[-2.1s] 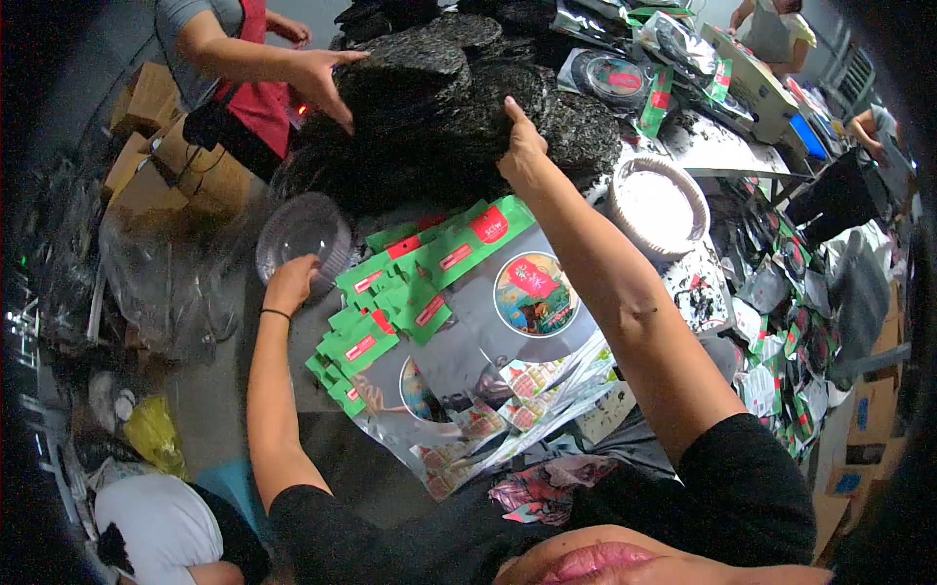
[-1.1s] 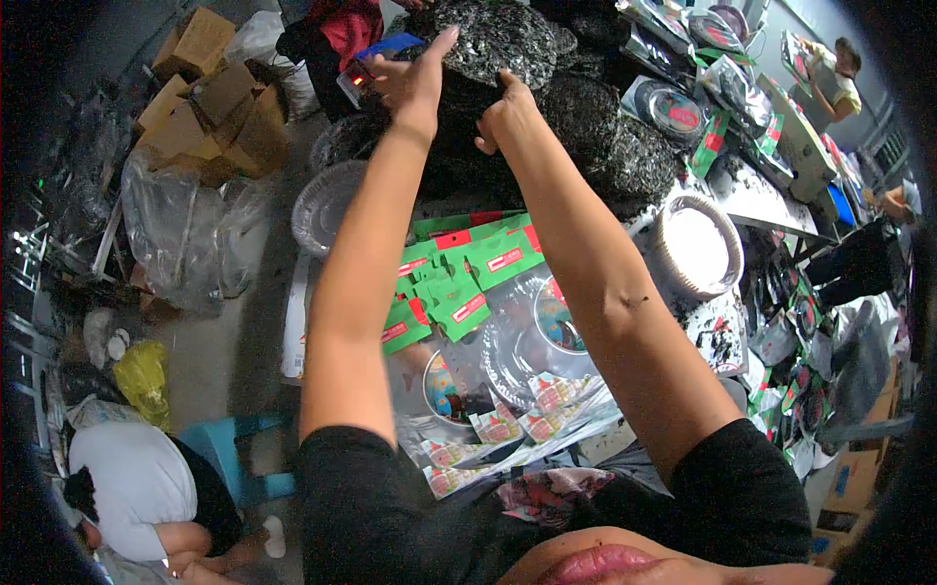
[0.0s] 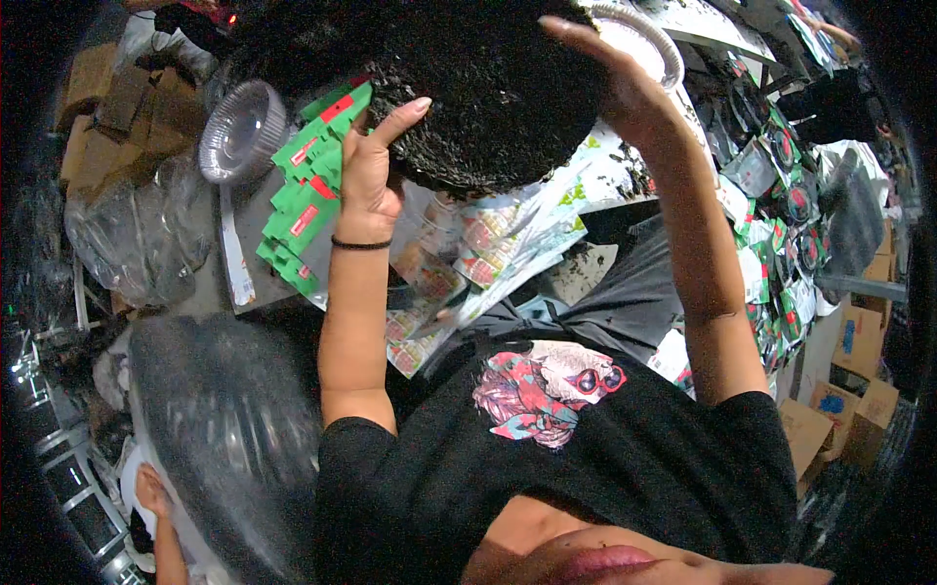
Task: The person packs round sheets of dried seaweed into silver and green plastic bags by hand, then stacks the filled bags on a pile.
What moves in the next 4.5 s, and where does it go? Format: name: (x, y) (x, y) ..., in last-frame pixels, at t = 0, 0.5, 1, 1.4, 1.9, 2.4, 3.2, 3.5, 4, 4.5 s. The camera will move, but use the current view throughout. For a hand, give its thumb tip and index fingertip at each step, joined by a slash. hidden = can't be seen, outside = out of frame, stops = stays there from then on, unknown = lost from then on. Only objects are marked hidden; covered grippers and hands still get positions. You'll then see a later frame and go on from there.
round dried seaweed stack: (483, 91) (453, 168) (449, 167) (499, 144) (668, 213) (590, 241) (540, 236) (539, 232) (536, 201) (551, 211)
silver and green plastic bag: (471, 124) (471, 124) (471, 124) (471, 124) (487, 141) (485, 138) (490, 131) (501, 119) (488, 117) (484, 117)
clear round plastic tray: hidden hidden hidden hidden (608, 219) hidden hidden (585, 275) stops
left hand: (417, 107)/(407, 90) (430, 179)/(377, 154) (440, 178)/(431, 169) (482, 159)/(448, 113) (514, 207)/(517, 175) (505, 175)/(479, 191) (500, 157)/(500, 155) (536, 171)/(542, 165) (462, 197)/(473, 176) (535, 212)/(532, 186)
right hand: (560, 24)/(522, 30) (489, 139)/(523, 121) (469, 161)/(440, 127) (550, 132)/(541, 89) (711, 222)/(695, 212) (639, 231)/(637, 199) (556, 210)/(562, 196) (546, 202)/(565, 176) (568, 168)/(588, 161) (567, 167)/(593, 169)

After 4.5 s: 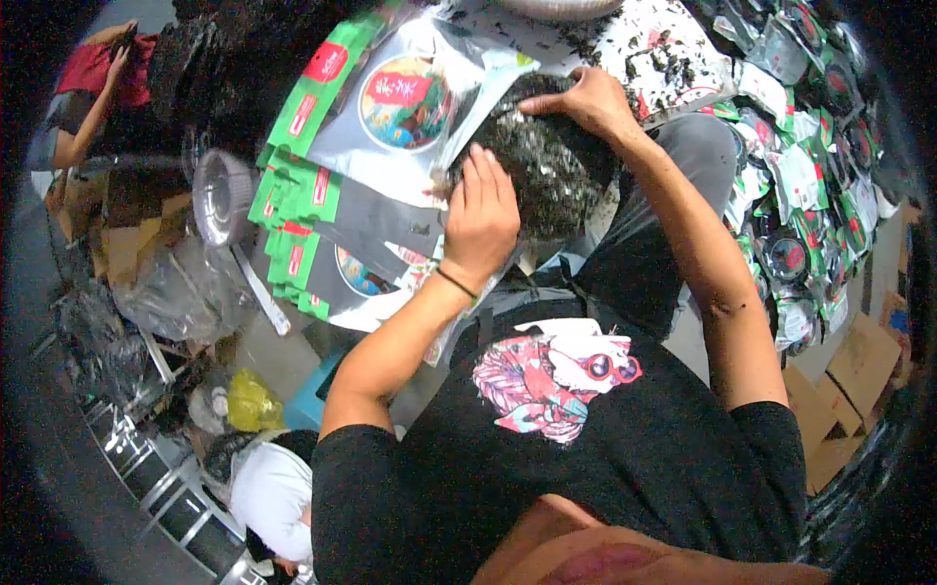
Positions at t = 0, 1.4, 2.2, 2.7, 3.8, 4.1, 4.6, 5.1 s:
round dried seaweed stack: (539, 161) (512, 168) (506, 188) (536, 183) (495, 143) (491, 141) (490, 162) (476, 146)
silver and green plastic bag: (403, 105) (374, 92) (401, 72) (415, 100) (383, 102) (376, 121) (369, 106) (347, 121)
left hand: (503, 181)/(487, 156) (503, 50)/(498, 49) (467, 116)/(486, 72) (436, 196)/(434, 158) (417, 160)/(437, 119) (446, 87)/(460, 48) (496, 52)/(483, 63) (439, 36)/(445, 53)
right hand: (530, 114)/(570, 101) (502, 117)/(556, 96) (492, 136)/(522, 108) (546, 136)/(562, 117) (488, 107)/(507, 64) (484, 109)/(505, 61) (473, 85)/(489, 25) (493, 127)/(511, 88)

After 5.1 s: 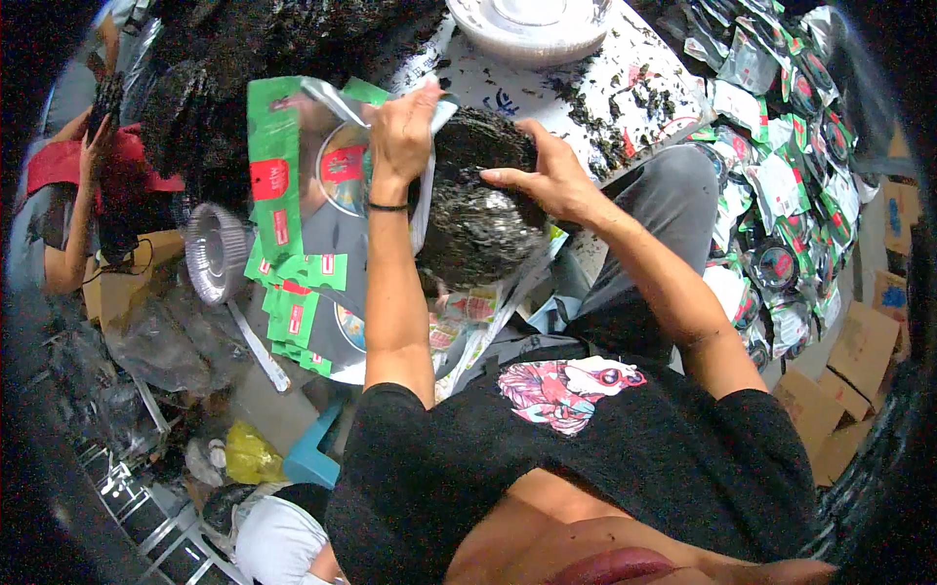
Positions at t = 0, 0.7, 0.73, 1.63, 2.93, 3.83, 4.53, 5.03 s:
round dried seaweed stack: (476, 197) (471, 196) (470, 200) (534, 245) outside hidden hidden hidden
silver and green plastic bag: (344, 173) (347, 172) (346, 175) (422, 273) outside hidden hidden hidden
silver and green plastic bag: hidden hidden hidden hidden (525, 303) (495, 240) (404, 232) (399, 225)
left hand: (439, 88)/(443, 104) (458, 84)/(452, 106) (459, 87)/(453, 108) (488, 122)/(481, 143) (649, 194)/(537, 77) (453, 254)/(405, 222) (327, 185)/(324, 174) (274, 151)/(248, 150)
right hand: (492, 178)/(507, 137) (470, 181)/(503, 136) (473, 190)/(505, 144) (542, 229)/(557, 166) (637, 25)/outside unknown

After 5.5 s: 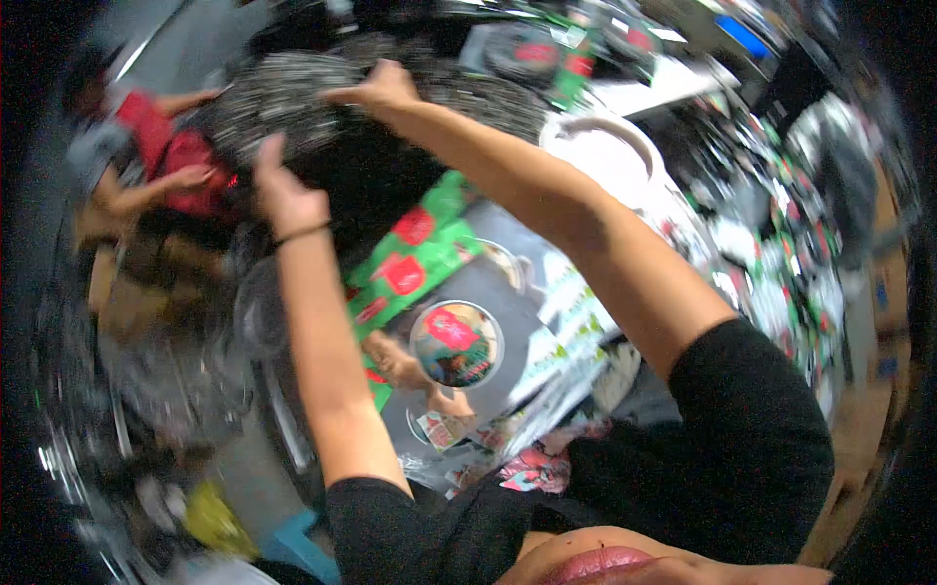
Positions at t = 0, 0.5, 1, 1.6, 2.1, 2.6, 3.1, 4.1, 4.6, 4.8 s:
round dried seaweed stack: (293, 105) (578, 282) (636, 316) (706, 308) (710, 299) (710, 302) (717, 302) (516, 295) (545, 297) (552, 302)
silver and green plastic bag: (457, 344) (457, 344) (449, 347) (452, 318) (444, 323) stops
left hand: (271, 138)/(281, 129) (493, 313)/(488, 280) (495, 399)/(491, 375) (447, 318)/(428, 313) (290, 340)/(283, 338) (295, 344)/(290, 337) (283, 334)/(284, 334) (485, 354)/(457, 345) (510, 288)/(482, 263) (509, 279)/(486, 249)
right hand: (325, 103)/(375, 89) (618, 280)/(603, 270) (664, 316)/(666, 305) (740, 315)/(719, 303) (743, 312)/(726, 299) (743, 312)/(723, 300) (747, 315)/(727, 303) (542, 288)/(571, 260) (574, 274)/(562, 225) (579, 268)/(565, 229)

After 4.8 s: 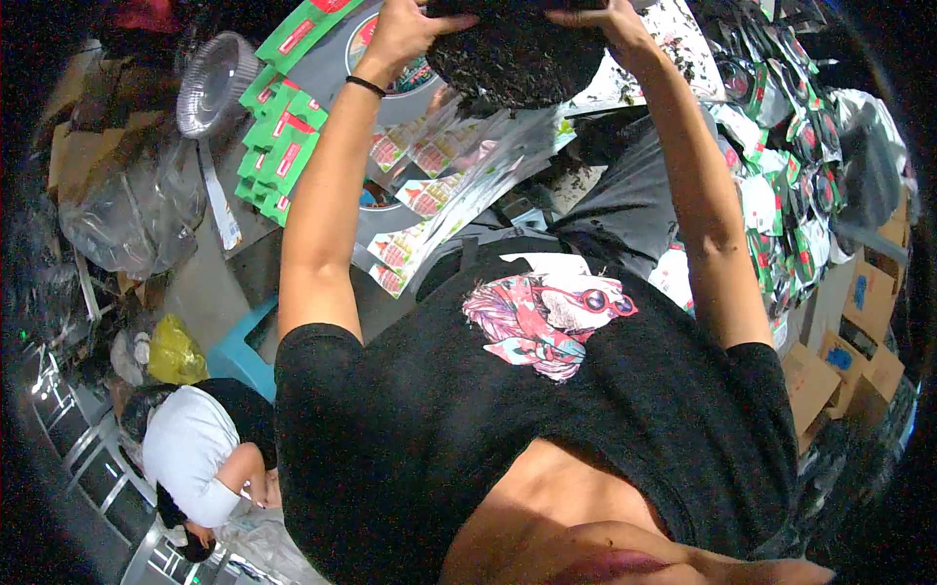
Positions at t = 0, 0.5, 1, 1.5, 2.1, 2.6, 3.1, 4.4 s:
round dried seaweed stack: (515, 44) (547, 59) (658, 108) (672, 122) (513, 151) (529, 142) (522, 123) (507, 105)
silver and green plastic bag: (384, 61) (384, 61) (407, 59) (418, 60) (454, 46) (490, 11) (462, 20) (430, 8)
left hand: (469, 16)/outside (490, 48)/(444, 11) (432, 96)/(412, 101) (444, 76)/(439, 91) (459, 74)/(457, 78) (491, 68)/(507, 60) (437, 113)/(441, 104) (547, 3)/(534, 16)
right hand: (554, 19)/outside (571, 41)/(577, 47) (701, 111)/(684, 106) (714, 124)/(695, 122) (520, 130)/(526, 87) (534, 107)/(539, 82) (534, 85)/(544, 81) (514, 38)/(538, 13)

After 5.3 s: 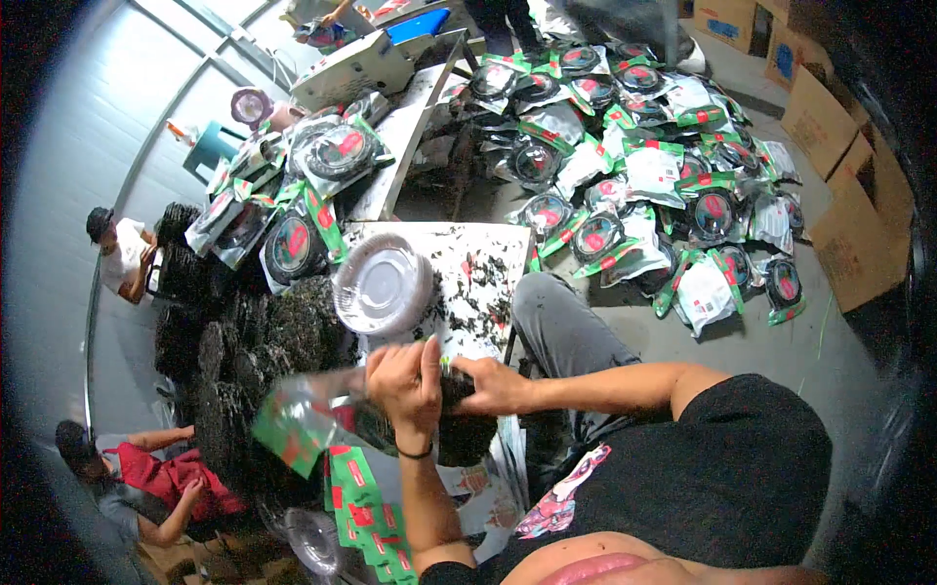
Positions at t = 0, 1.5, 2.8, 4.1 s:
round dried seaweed stack: (447, 417) (416, 298) hidden hidden
silver and green plastic bag: (348, 414) (404, 295) hidden hidden
silver and green plastic bag: (392, 490) (392, 490) (380, 452) (402, 439)
left hand: (431, 341)/(429, 351) (431, 346)/(433, 313) (457, 484)/(420, 473) (409, 512)/(399, 506)
right hand: (453, 408)/(447, 374) (468, 325)/(486, 294) (404, 426)/(419, 415) (308, 389)/(315, 382)

